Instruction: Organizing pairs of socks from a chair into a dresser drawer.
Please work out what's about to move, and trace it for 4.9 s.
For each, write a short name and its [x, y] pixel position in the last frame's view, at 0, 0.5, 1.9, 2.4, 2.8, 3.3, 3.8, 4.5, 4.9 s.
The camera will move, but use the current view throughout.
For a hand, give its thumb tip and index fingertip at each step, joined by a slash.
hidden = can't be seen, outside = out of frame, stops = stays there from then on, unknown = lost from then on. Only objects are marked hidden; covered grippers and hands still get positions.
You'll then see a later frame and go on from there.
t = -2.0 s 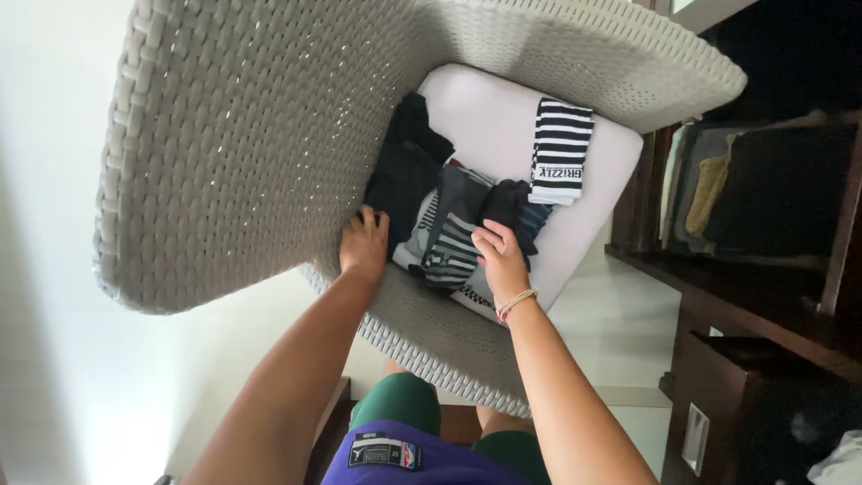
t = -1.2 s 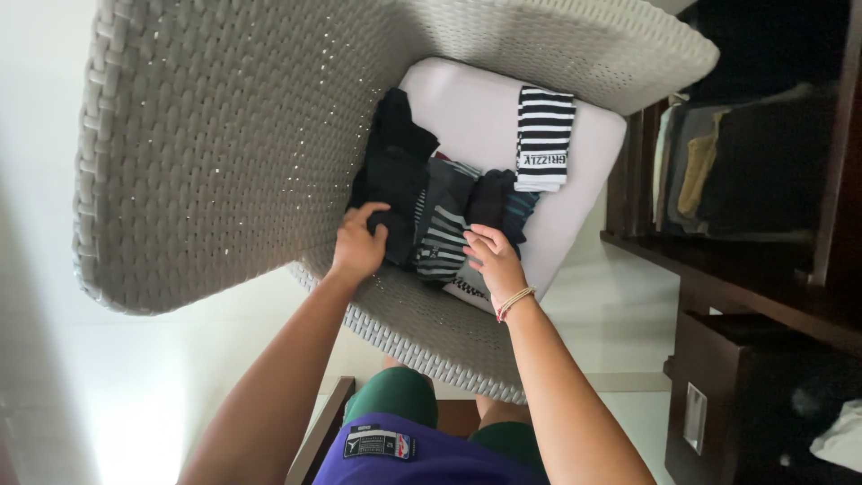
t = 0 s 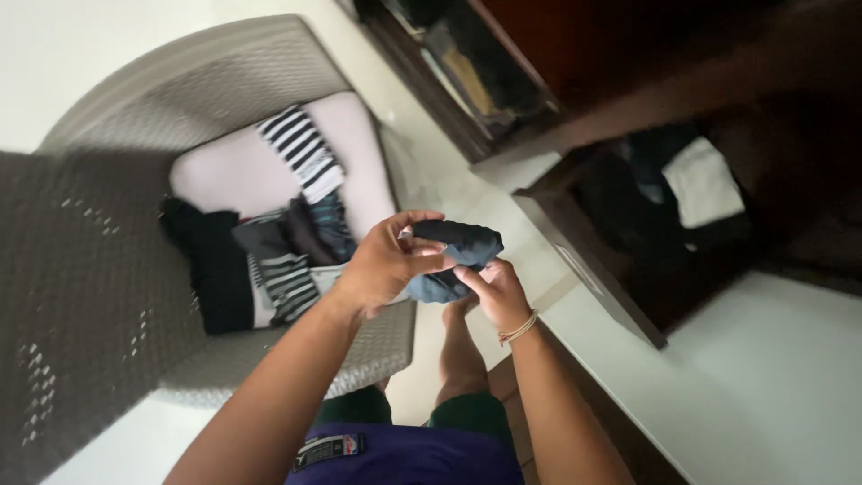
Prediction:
black socks with red logo: [451, 256] [539, 289] [574, 317] [570, 352] [562, 307] [536, 296] [606, 313] [699, 410] outside
left hand: [447, 259]/[443, 220] [545, 267]/[544, 220] [570, 356]/[589, 330] [561, 368]/[568, 347] [575, 347]/[575, 332] [575, 351]/[452, 179] [480, 313]/[463, 224] [469, 373]/[492, 309] outside
right hand: [459, 271]/[449, 255] [560, 279]/[550, 263] [543, 463]/[651, 385] [560, 456]/[702, 369] [526, 428]/[650, 346] [537, 422]/[668, 365] [788, 405]/outside outside outside

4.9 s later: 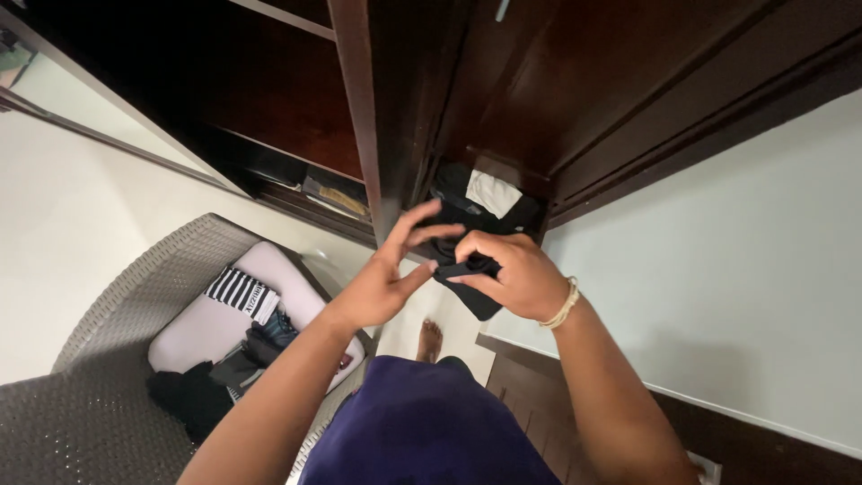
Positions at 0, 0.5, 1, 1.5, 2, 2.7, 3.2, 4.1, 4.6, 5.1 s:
black socks with red logo: [469, 273] [445, 249] [442, 261] [441, 264] [446, 260] [485, 248] [473, 249] [472, 235] [450, 225] [451, 237]
left hand: [437, 266]/[446, 221] [429, 232]/[418, 225] [424, 242]/[432, 241] [450, 293]/[438, 240] [430, 308]/[410, 276] [404, 309]/[402, 304] [409, 259]/[409, 239] [434, 234]/[433, 223] [443, 191]/[431, 203] [426, 225]/[436, 212]
right hand: [452, 280]/[463, 262] [468, 267]/[472, 250] [441, 249]/[454, 232] [436, 240]/[454, 226] [455, 230]/[464, 220] [562, 191]/[567, 189] [572, 236]/[575, 243] [528, 225]/[537, 233] [438, 217]/[439, 212] [474, 240]/[483, 230]

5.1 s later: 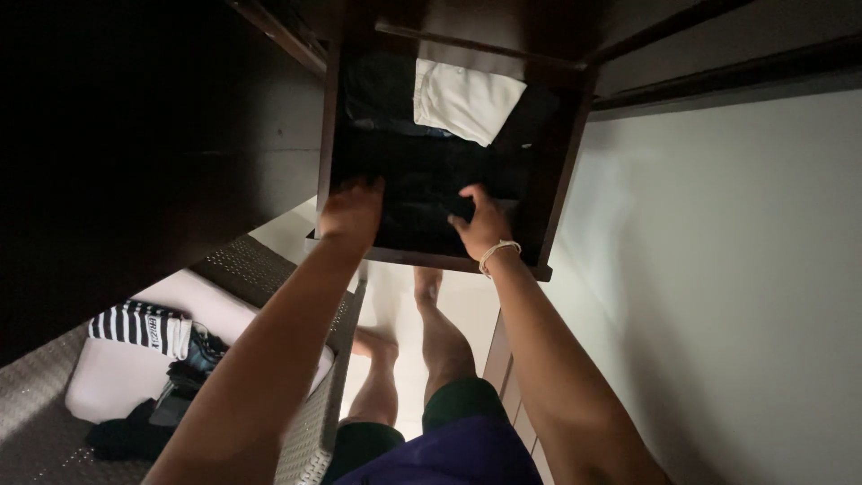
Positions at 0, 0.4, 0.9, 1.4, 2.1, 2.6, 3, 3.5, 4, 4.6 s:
black socks with red logo: [415, 218] [420, 220] [407, 223] [406, 225] [406, 226] [395, 201] [395, 201] hidden hidden hidden
plain black socks: [128, 436] [128, 436] [128, 436] [128, 436] [128, 436] [128, 436] [128, 436] [128, 436] [173, 424] [177, 404]
left hand: [372, 209]/[381, 178] [372, 208]/[369, 197] [383, 201]/[374, 185] [374, 205]/[369, 190] [404, 236]/[386, 224] [408, 233]/[373, 212] [307, 352]/[300, 332] [209, 456]/[197, 452] [220, 446]/[229, 471] [219, 425]/[232, 437]
right hand: [451, 218]/[464, 194] [460, 219]/[464, 201] [422, 222]/[415, 195] [422, 211]/[420, 198] [428, 233]/[437, 204] [415, 245]/[424, 215] [332, 324]/[334, 286] [220, 438]/[192, 408] [154, 467]/[125, 441] [162, 462]/[143, 434]

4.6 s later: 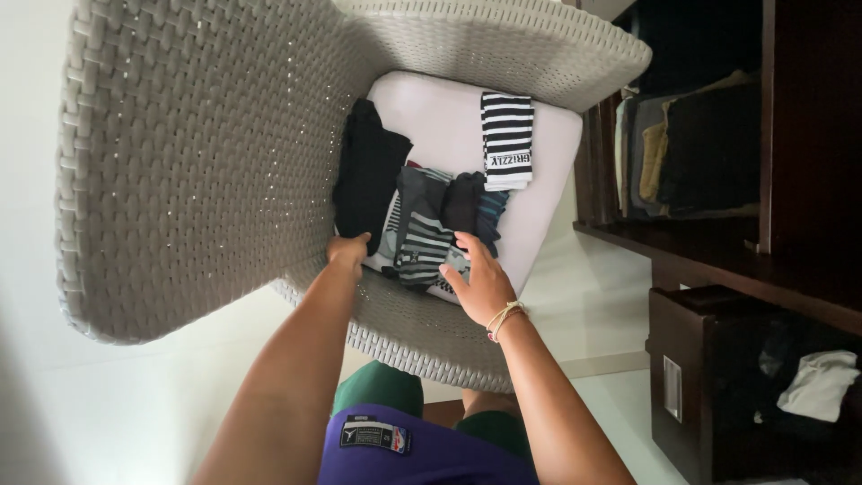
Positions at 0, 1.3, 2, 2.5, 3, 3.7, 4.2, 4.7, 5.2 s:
plain black socks: [366, 175] [555, 306] [704, 413] [735, 484] outside outside [761, 434] [758, 423] [750, 424]
left hand: [365, 231]/[343, 237] [487, 301]/[513, 294] [662, 422]/[658, 418] [684, 461]/[673, 452] [799, 446]/[799, 449] [737, 352]/[736, 355] [741, 366]/[739, 368] [767, 377]/[748, 371] [742, 380]/[731, 369]
right hand: [444, 268]/[458, 235] [610, 310]/[608, 287] [689, 474]/[745, 440] outside outside outside outside [765, 435]/[795, 437] [769, 444]/[799, 452]

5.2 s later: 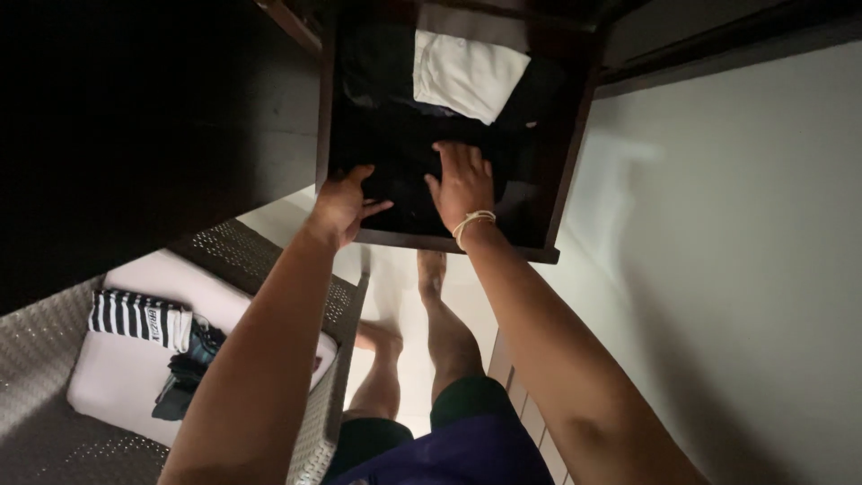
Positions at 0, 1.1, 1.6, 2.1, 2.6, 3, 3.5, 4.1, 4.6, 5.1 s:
plain black socks: [407, 182] [435, 185] [439, 183] [458, 197] [459, 194] [461, 200] [423, 169] stops
left hand: [370, 166]/[374, 160] [385, 163]/[377, 165] [384, 156]/[375, 169] [413, 187]/[384, 167] [425, 198]/[381, 149] [417, 206]/[424, 180] [426, 209]/[419, 189] [265, 346]/[258, 336] [172, 393]/[168, 389] [177, 330]/[162, 337]
right hand: [429, 171]/[437, 147] [473, 204]/[496, 158] [475, 211]/[495, 179] [517, 216]/[516, 197] [517, 200]/[517, 183] [503, 213]/[505, 186] [471, 208]/[482, 197] [303, 302]/[300, 283] [184, 380]/[173, 359] [154, 375]/[149, 350]

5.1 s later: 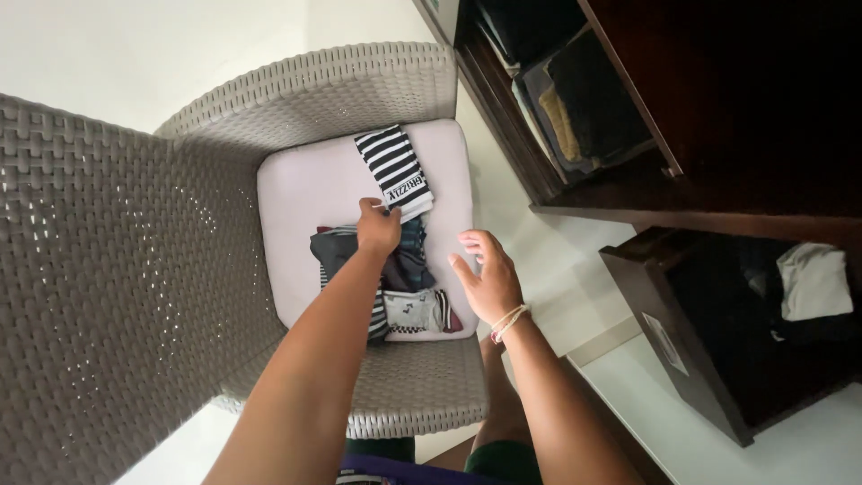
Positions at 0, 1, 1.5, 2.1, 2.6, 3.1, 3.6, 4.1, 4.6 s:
black-and-white striped Grizzly socks: [395, 171] [493, 269] [605, 363] [772, 390] [774, 340] [784, 325] [779, 297] [773, 309] [778, 301]
left hand: [396, 211]/[378, 202] [455, 284]/[471, 281] [580, 402]/[593, 350] [692, 346]/[692, 345] [720, 283]/[720, 254] [719, 325]/[736, 289] [720, 303]/[715, 283] [733, 340]/[759, 307] [720, 336]/[745, 314]
right hand: [452, 256]/[463, 237] [511, 274]/[505, 270] [595, 366]/[607, 349] [792, 447]/[809, 441] [796, 384]/[817, 392] [812, 370]/[840, 379] [744, 302]/[762, 293] [748, 336]/[767, 337] [728, 339]/[771, 310]

